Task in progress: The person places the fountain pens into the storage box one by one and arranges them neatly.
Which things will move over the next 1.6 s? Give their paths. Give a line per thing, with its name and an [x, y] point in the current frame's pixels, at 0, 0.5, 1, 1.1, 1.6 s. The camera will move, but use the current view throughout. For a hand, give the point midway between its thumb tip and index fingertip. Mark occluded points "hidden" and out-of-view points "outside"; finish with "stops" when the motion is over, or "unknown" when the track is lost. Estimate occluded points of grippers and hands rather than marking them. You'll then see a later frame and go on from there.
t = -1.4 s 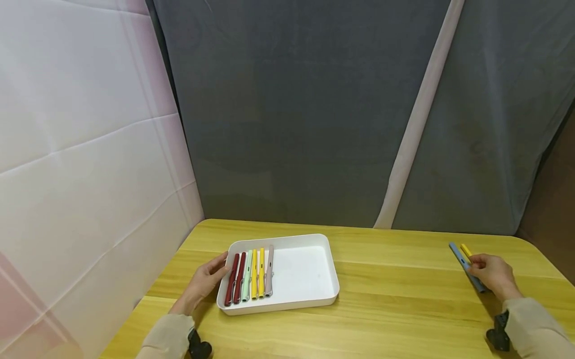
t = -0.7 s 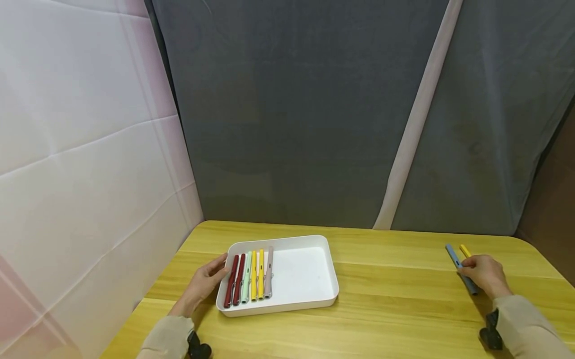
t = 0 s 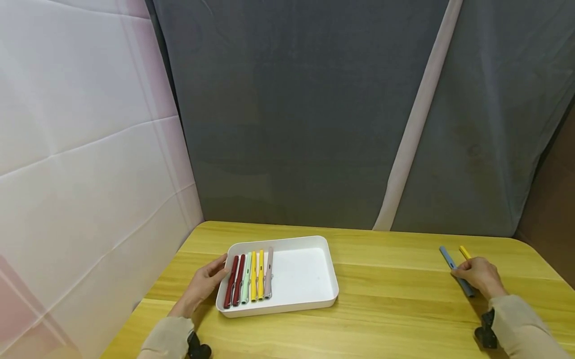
blue fountain pen: [456, 271] [454, 271] [439, 262] [433, 261] [397, 249]
right hand: [442, 272] [438, 273] [424, 263] [418, 262] [384, 252]

